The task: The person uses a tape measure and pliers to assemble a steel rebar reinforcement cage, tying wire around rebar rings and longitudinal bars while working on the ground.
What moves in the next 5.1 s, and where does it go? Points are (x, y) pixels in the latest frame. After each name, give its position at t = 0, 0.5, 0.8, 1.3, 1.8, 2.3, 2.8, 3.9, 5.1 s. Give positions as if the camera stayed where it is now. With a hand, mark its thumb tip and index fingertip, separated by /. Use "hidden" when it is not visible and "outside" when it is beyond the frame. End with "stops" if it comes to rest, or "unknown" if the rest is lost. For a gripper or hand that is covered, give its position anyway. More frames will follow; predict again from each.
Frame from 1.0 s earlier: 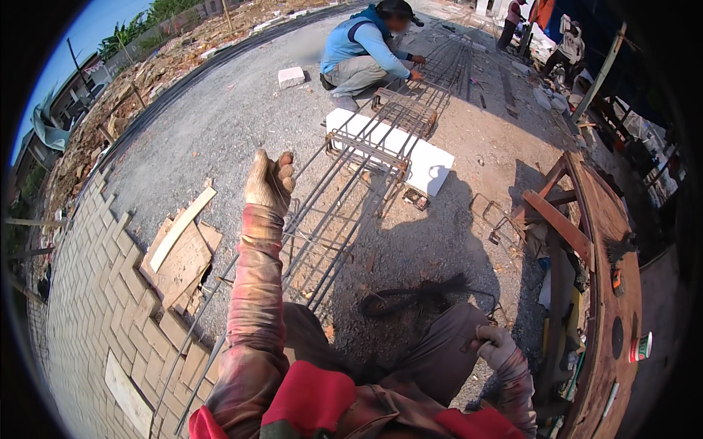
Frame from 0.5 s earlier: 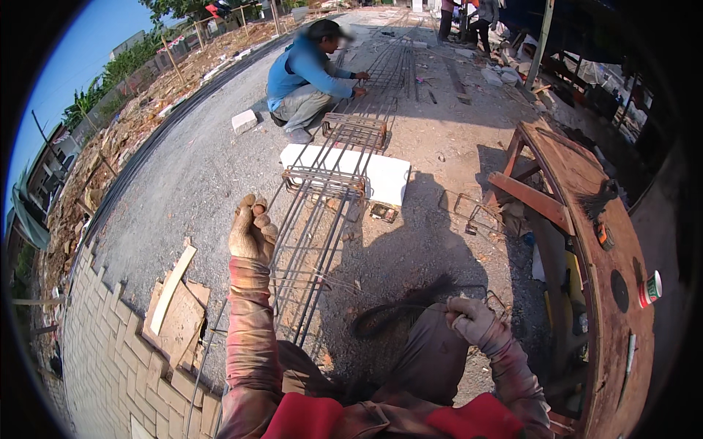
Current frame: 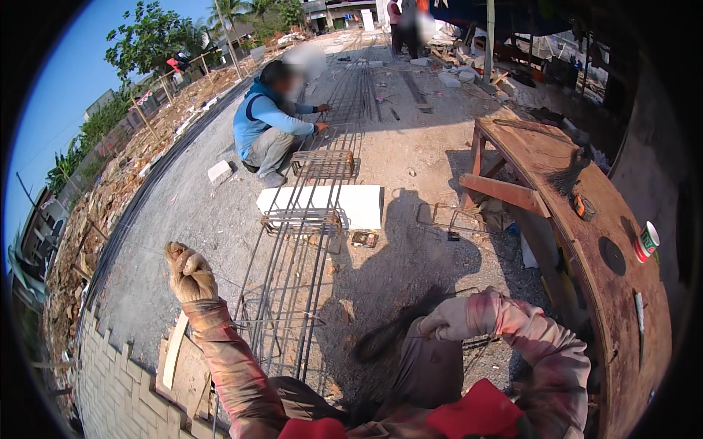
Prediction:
bundle of black tie wire: (395, 327) (395, 327) (395, 327) (395, 327) (395, 327) (395, 327) (395, 327) (392, 327) (359, 293)
thin strand of tie wire: (308, 313) (296, 288) (303, 388) (341, 290) (339, 310) (317, 337) (395, 308) hidden hidden
left hand: (170, 254)/(170, 245) (165, 275)/(170, 268) (147, 314)/(152, 310) (141, 312)/(149, 317) (136, 311)/(147, 317) (136, 299)/(147, 305) (284, 289)/(289, 300) (352, 356)/(339, 358) (339, 291)/(345, 284)
right hand: (437, 336)/(433, 330) (480, 274)/(469, 282) (453, 365)/(441, 365) (447, 301)/(439, 297) (459, 298)/(451, 293) (465, 337)/(452, 337) (489, 296)/(491, 298) (472, 377)/(475, 370) (459, 367)/(464, 358)

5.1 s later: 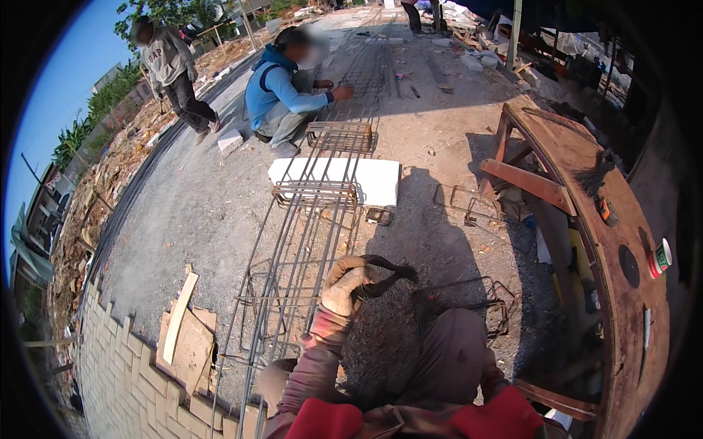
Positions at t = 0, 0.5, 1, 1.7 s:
bundle of black tie wire: (379, 274) (361, 295) stops
left hand: (359, 271)/(365, 265) (364, 294)/(366, 281) (369, 293)/(373, 283) (369, 307)/(365, 284)
right hand: (465, 356)/(470, 348) (465, 353)/(471, 350) (460, 282)/(456, 278) (387, 310)/(383, 311)

